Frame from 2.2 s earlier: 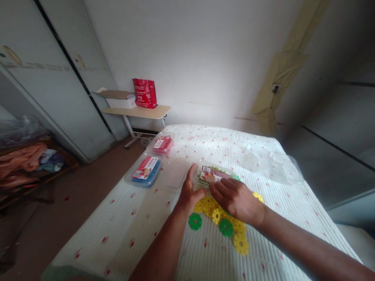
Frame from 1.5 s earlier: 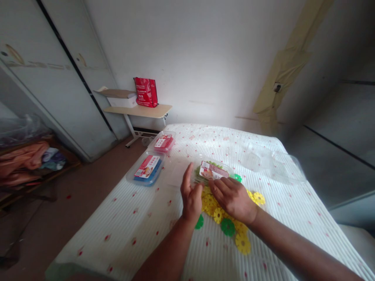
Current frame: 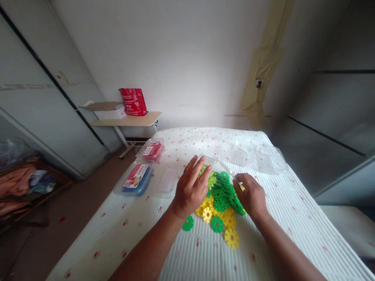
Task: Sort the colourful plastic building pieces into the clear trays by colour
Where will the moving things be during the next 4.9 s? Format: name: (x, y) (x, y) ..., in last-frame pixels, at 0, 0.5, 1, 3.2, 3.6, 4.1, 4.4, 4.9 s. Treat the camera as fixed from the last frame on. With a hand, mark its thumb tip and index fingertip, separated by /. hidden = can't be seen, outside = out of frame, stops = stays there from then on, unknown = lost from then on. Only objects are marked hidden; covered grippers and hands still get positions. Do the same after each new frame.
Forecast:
clear plastic tray: (203, 171) (199, 163) (186, 159) (222, 152) stops
clear lid with label: (226, 169) (225, 171) (228, 170) (268, 163) (258, 165) (247, 168) (244, 169) (191, 166)
bunch of light green building pieces: (206, 176) (215, 204) stops
left hand: (201, 180)/(211, 167) (196, 174)/(203, 161) (185, 168)/(184, 154) (212, 152)/(212, 147) (207, 151)/(207, 146) (210, 172)/(206, 172) (212, 185)/(210, 176) (154, 190)/(159, 186)
right hand: (237, 181)/(236, 182) (236, 181)/(234, 184) (240, 180)/(237, 182) (274, 171)/(279, 171) (266, 172)/(271, 172) (257, 174)/(260, 174) (255, 174)/(259, 174) (200, 158)/(204, 145)

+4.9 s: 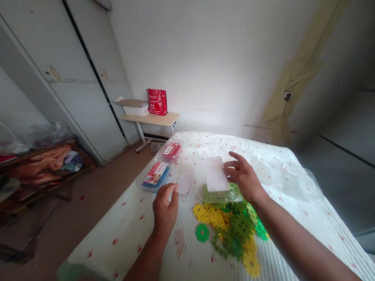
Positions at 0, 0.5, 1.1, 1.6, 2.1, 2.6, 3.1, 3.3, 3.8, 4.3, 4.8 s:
clear lid with label: (216, 174) (182, 177) (181, 181) (183, 184) stops
clear plastic tray: (155, 178) (155, 178) (155, 178) (155, 178) (155, 178) (157, 180) (179, 195) (208, 213) (212, 197) stops
clear lid with label: (155, 173) (155, 173) (155, 173) (155, 173) (155, 173) (156, 174) (178, 185) (208, 199) (216, 186) (218, 189) (220, 189)
bunch of blue building pieces: (158, 180) (158, 180) (158, 180) (158, 180) (158, 180) (160, 180) (181, 200) (208, 219) (210, 199) stops
left hand: (175, 191)/(178, 188) (171, 199)/(169, 190) (172, 201)/(169, 191) (170, 205)/(170, 193) (160, 195)/(147, 187) (158, 186)/(148, 177) (167, 206)/(162, 174) (188, 214)/(186, 173) (205, 194)/(215, 186) (207, 195)/(215, 188) (208, 195)/(209, 183)
right hand: (225, 168)/(229, 154) (193, 175)/(195, 165) (189, 174)/(192, 166) (222, 184)/(221, 179) (240, 211)/(233, 196) (242, 204)/(238, 194) (236, 210)/(232, 183) (242, 229)/(233, 207) (236, 227)/(230, 218) (236, 223)/(230, 220) (239, 217)/(235, 221)

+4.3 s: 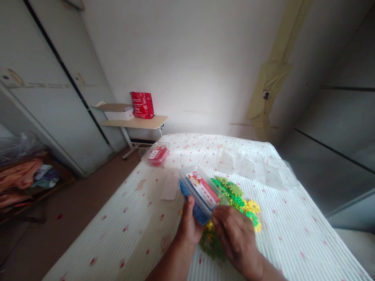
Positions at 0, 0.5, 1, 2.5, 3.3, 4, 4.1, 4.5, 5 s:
clear plastic tray: (197, 199) (199, 200) (199, 201) (205, 205) (212, 192) (209, 188) (209, 187) (200, 182) (207, 181)
clear lid with label: (202, 189) (202, 189) (205, 189) (221, 189) (236, 176) (236, 181) (236, 182) (236, 174) (231, 188)
bunch of blue building pieces: (195, 201) (196, 203) (198, 203) (203, 204) (219, 205) (218, 212) stops
left hand: (191, 196)/(201, 188) (192, 196)/(195, 184) (194, 197)/(195, 185) (199, 200)/(198, 187) (211, 188)/(198, 170) unknown
right hand: (217, 221)/(211, 219) (220, 215)/(216, 219) (225, 207)/(223, 211) (239, 194)/(234, 189) (242, 190)/(239, 192) (241, 191)/(238, 191) (242, 191)/(239, 191) (243, 189)/(239, 190) (234, 204)/(225, 189)

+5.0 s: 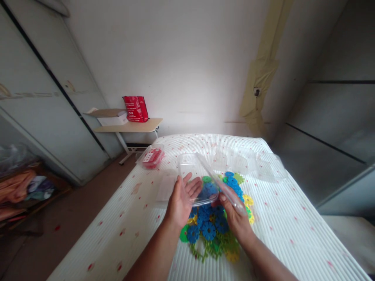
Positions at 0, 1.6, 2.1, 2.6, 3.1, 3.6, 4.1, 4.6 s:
clear plastic tray: (197, 180) (199, 157) stops
clear lid with label: (221, 184) (259, 160) (241, 164) (198, 217) (159, 185) (163, 186) stops
left hand: (180, 177)/(192, 175) (190, 161)/(189, 158) (191, 158)/(189, 155) (186, 202)/(189, 195) (150, 184)/(152, 182) (152, 187)/(154, 185) (146, 176)/(148, 179) (145, 158)/(142, 162)
right hand: (223, 199)/(216, 186) (252, 180)/(246, 174) (239, 183)/(235, 181) (219, 205)/(223, 215) (217, 198)/(214, 196) (218, 196)/(214, 197) stops

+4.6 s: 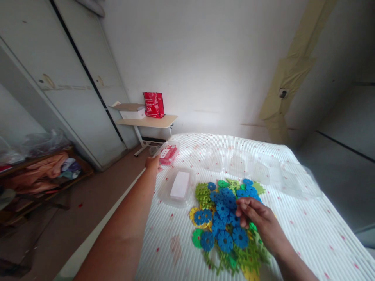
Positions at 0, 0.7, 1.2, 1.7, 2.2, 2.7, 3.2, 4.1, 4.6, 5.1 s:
clear plastic tray: (168, 156) (200, 177) (244, 205) (223, 202) (212, 199) (218, 203) (213, 199) (212, 189) (210, 181) (201, 175)
clear lid with label: (167, 152) (199, 169) (248, 197) (227, 195) (221, 191) (232, 198) (262, 192) (247, 191) (250, 189) (248, 188)
bunch of red building pieces: (169, 156) (201, 177) (242, 202) (220, 198) (209, 196) (217, 203) (212, 200) (232, 215) (232, 218) (232, 218)
left hand: (162, 154)/(158, 157) (180, 178)/(179, 177) (218, 194)/(224, 193) (213, 195)/(218, 187) (210, 197)/(205, 182) (212, 199)/(210, 184) (212, 194)/(208, 179) (215, 187)/(200, 171) (214, 184)/(196, 164) (205, 181)/(187, 159)
right hand: (242, 204)/(237, 205) (248, 211)/(245, 185) (264, 198)/(252, 180) (248, 208)/(246, 196) (235, 226)/(235, 229) (240, 214)/(237, 201) (264, 204)/(255, 190) (256, 206)/(246, 194) (253, 202)/(246, 189) (252, 202)/(246, 189)

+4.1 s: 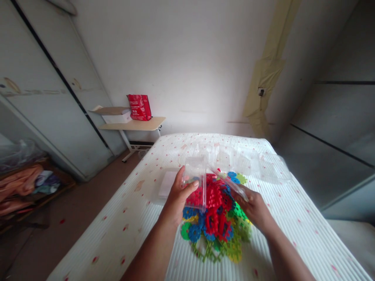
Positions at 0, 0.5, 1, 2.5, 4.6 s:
clear plastic tray: (195, 183) (193, 176) (183, 171) (176, 158) (174, 155)
clear lid with label: (228, 182) (231, 180) (229, 179) (229, 180) (246, 171)
left hand: (197, 181)/(184, 168) (196, 178)/(180, 161) (187, 176)/(170, 157) (169, 148)/(172, 151) outside
right hand: (234, 193)/(227, 184) (232, 191)/(227, 180) (232, 191)/(227, 180) (231, 191)/(226, 180) (243, 184)/(240, 180)

